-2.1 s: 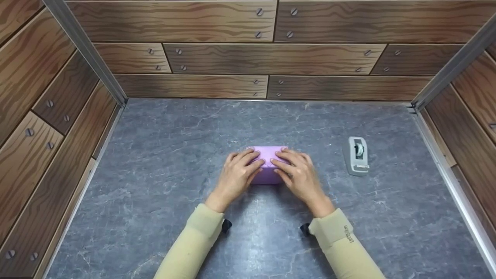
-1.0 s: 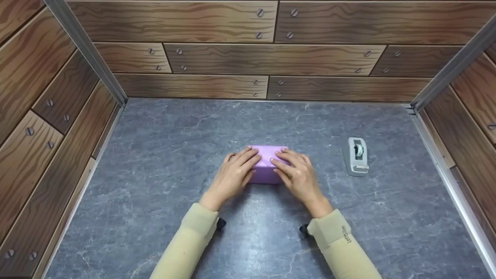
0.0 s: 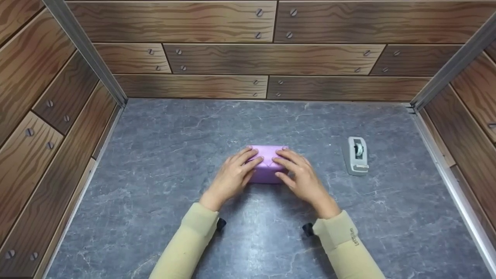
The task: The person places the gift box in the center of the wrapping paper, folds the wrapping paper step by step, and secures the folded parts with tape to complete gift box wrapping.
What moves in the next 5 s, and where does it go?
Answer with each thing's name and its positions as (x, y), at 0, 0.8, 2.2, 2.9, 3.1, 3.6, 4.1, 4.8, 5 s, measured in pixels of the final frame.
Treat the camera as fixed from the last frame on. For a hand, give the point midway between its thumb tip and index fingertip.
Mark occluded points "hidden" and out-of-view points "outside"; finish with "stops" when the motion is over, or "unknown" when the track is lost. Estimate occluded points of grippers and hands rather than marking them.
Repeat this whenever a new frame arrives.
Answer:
right hand: (281, 170) (347, 157) (366, 164) (367, 162) (366, 165) (368, 166) (366, 173) (366, 179) (365, 178)

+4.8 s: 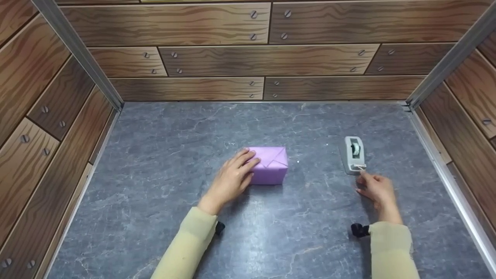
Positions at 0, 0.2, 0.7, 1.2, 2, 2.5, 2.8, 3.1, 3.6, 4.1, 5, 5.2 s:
piece of clear tape: (360, 170) (360, 172) (361, 173) (343, 176) (274, 171) (266, 166) stops
right hand: (363, 178) (363, 177) (367, 179) (346, 183) (281, 179) (272, 174) (271, 174) (271, 172) (272, 174) (272, 175) (276, 180) (277, 180)

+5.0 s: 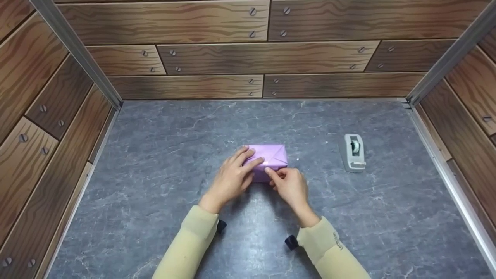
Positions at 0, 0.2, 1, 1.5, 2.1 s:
left hand: (265, 170) (264, 169) (252, 168) (254, 166) unknown
right hand: (275, 178) (277, 178) (291, 168) (294, 166) unknown

